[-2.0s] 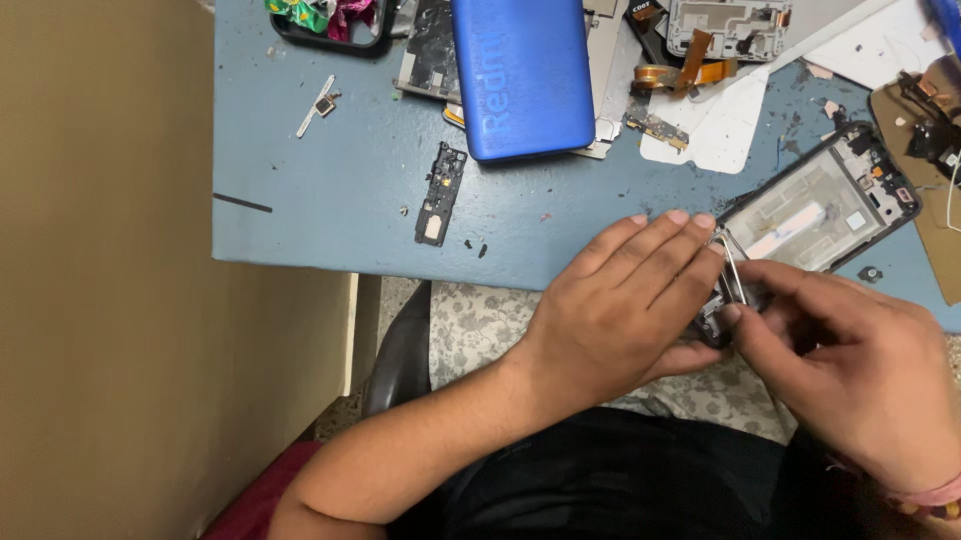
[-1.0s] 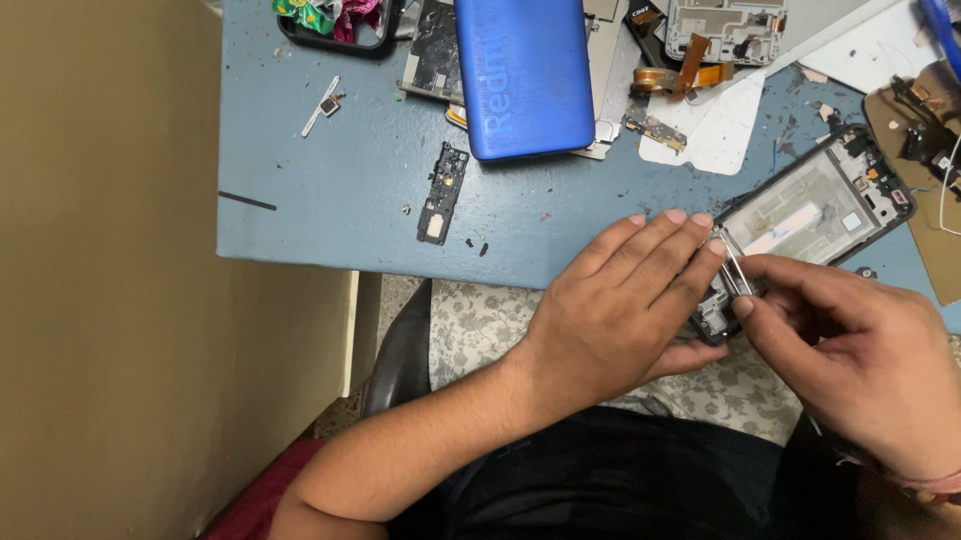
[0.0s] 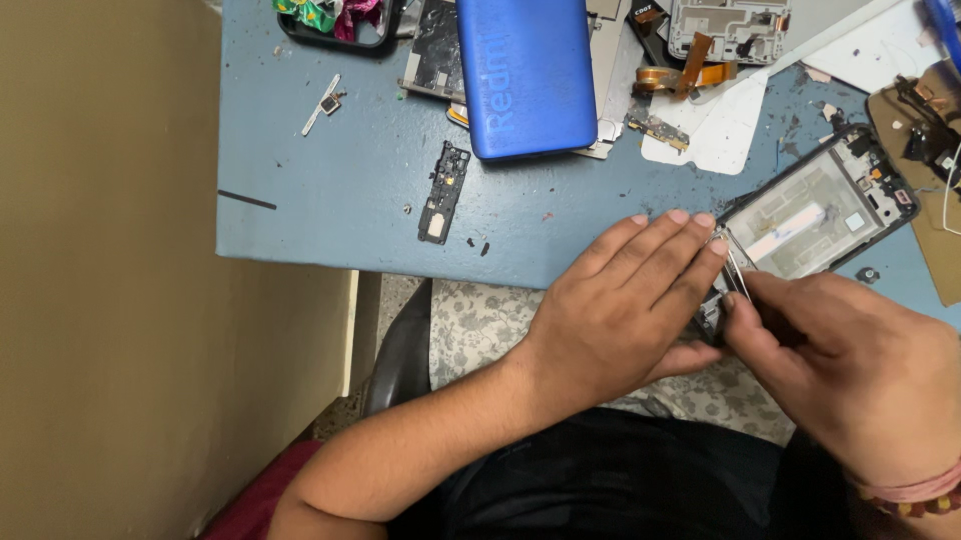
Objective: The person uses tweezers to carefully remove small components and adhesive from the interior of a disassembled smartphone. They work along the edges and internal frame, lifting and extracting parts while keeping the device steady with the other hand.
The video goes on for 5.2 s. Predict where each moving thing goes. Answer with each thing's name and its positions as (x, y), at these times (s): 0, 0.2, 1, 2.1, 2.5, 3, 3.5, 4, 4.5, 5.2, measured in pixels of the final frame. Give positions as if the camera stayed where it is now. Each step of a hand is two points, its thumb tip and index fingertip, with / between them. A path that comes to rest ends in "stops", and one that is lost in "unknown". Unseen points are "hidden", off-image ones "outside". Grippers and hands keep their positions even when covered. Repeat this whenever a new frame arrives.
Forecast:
metal tweezers: (751, 305) (748, 299) (749, 297) (761, 291) (761, 290) (769, 283) (792, 294) (826, 270) (781, 268) (798, 254)
left hand: (724, 356)/(717, 244) (722, 355)/(717, 244) (727, 359)/(713, 247) (736, 361)/(728, 242) (738, 360)/(725, 228) stops
right hand: (731, 306)/(748, 278) (729, 306)/(746, 279) (734, 312)/(752, 288) (743, 304)/(758, 275) (739, 301)/(763, 276) (761, 298)/(760, 271) (774, 311)/(786, 288) (771, 289)/(788, 263) (731, 272)/(738, 228) (743, 246)/(752, 224)

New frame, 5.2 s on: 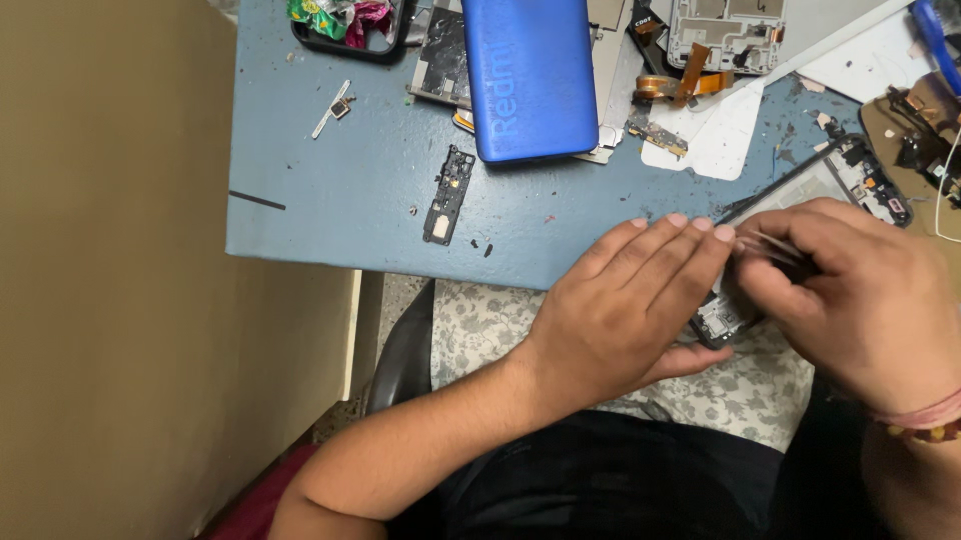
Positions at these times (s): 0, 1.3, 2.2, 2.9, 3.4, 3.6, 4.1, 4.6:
metal tweezers: (796, 256) (851, 243) hidden (880, 354) (868, 356) (879, 366) (904, 380) (887, 380)
right hand: (742, 248)/(751, 227) (803, 238)/(803, 219) (907, 285)/(911, 225) (882, 308)/(849, 281) (890, 292)/(841, 269) (897, 301)/(840, 277) (852, 323)/(841, 281) (842, 321)/(822, 286)

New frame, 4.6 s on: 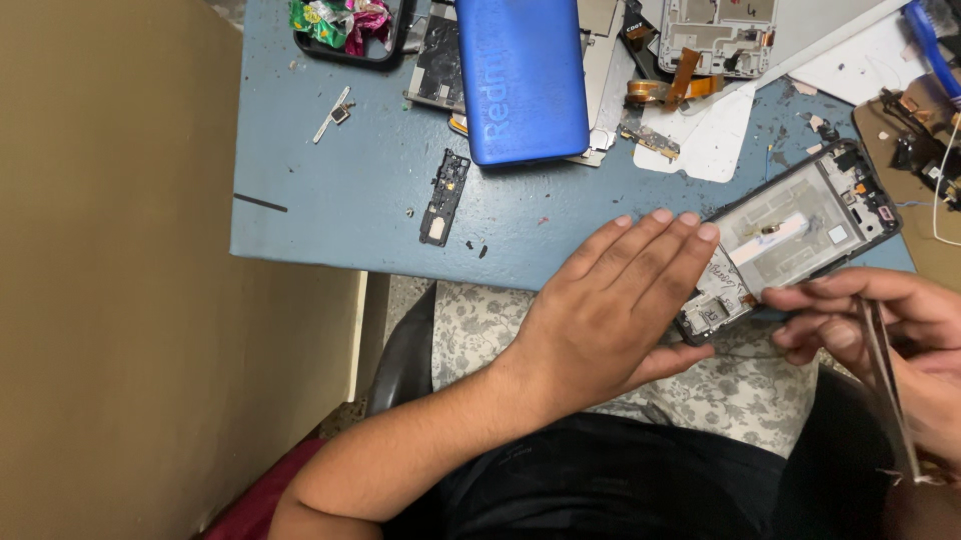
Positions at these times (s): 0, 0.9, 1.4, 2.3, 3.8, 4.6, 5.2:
metal tweezers: (887, 382) (912, 307) (913, 311) (859, 335) (812, 374) (831, 369) (921, 315)
disassembled black-edged smartphone frame: (769, 241) (768, 242) (765, 240) (768, 238) (768, 234) (770, 240) (700, 247)
left hand: (712, 357)/(702, 230) (710, 361)/(703, 234) (709, 362)/(700, 234) (713, 356)/(700, 231) (703, 357)/(693, 222) (706, 355)/(690, 223) (628, 327)/(649, 203)
right hand: (842, 323)/(821, 287) (892, 311)/(832, 275) (883, 317)/(821, 281) (799, 335)/(805, 314) (724, 343)/(738, 322) (739, 337)/(756, 312) (862, 291)/(886, 290)

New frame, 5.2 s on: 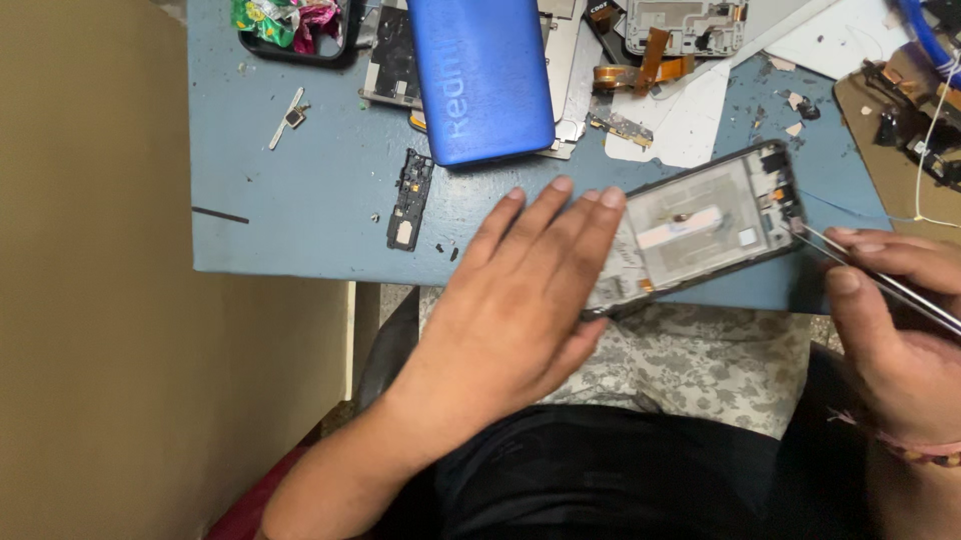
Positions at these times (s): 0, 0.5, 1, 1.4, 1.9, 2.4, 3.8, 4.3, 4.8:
metal tweezers: (898, 289) (862, 308) (859, 306) (796, 342) (749, 333) (751, 338) (843, 329) (892, 273) (862, 290)
disassembled black-edged smartphone frame: (667, 235) (627, 236) (630, 234) (627, 235) (629, 235) (628, 238) stops
left hand: (601, 321)/(609, 194) (623, 329)/(622, 201) (638, 318)/(611, 182) (629, 325)/(604, 181) (633, 323)/(602, 174) (631, 325)/(601, 178) stops
right hand: (838, 267)/(862, 265) (784, 275)/(808, 270) (771, 270)/(794, 260) (733, 290)/(752, 276) (723, 295)/(730, 270) (730, 287)/(730, 268) (825, 330)/(796, 285) (877, 278)/(870, 296) (855, 284)/(846, 277)

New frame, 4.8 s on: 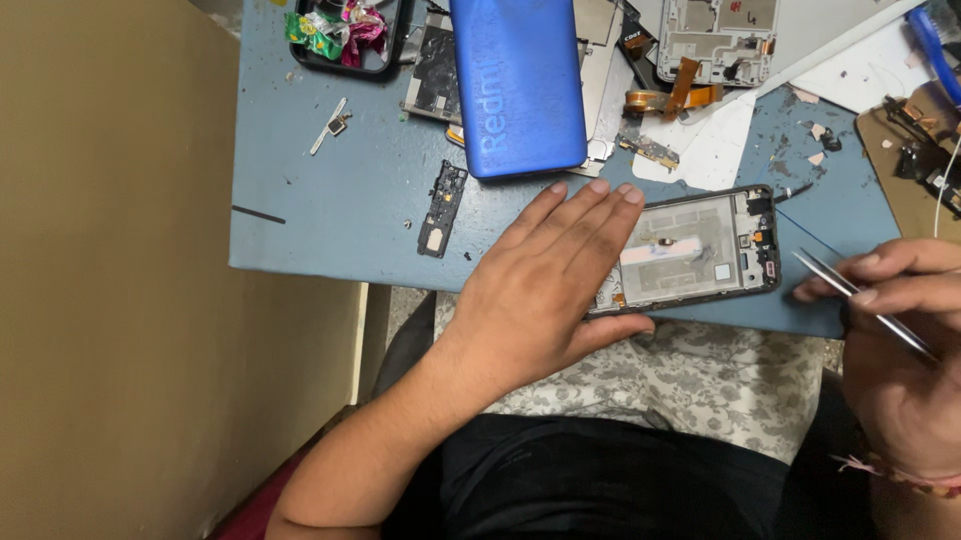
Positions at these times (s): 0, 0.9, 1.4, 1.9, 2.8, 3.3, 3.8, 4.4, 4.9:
metal tweezers: (878, 312) (859, 328) (859, 325) (848, 341) stops
right hand: (872, 306)/(863, 299) (805, 311)/(842, 313) (806, 308)/(845, 309) (791, 312)/(837, 318) (781, 307)/(812, 300) (788, 301)/(818, 305) (790, 300)/(817, 308) (792, 300)/(814, 306) (790, 298)/(813, 302)

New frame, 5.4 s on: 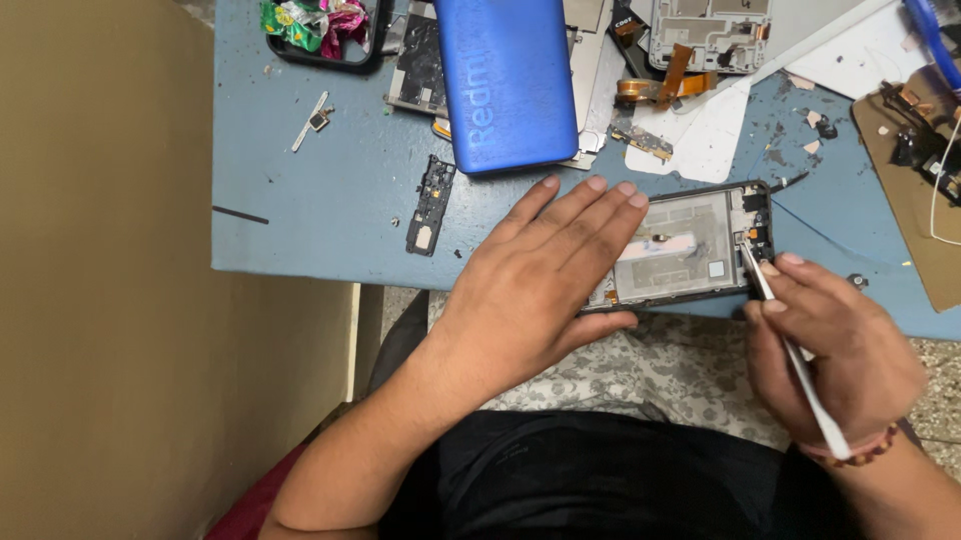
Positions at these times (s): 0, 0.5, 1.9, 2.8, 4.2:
metal tweezers: (793, 353) (766, 347) (760, 340) (764, 341) (828, 248)
right hand: (754, 291)/(778, 302) (730, 298)/(752, 305) (728, 299)/(747, 304) (724, 304)/(734, 295) (744, 252)/(758, 239)

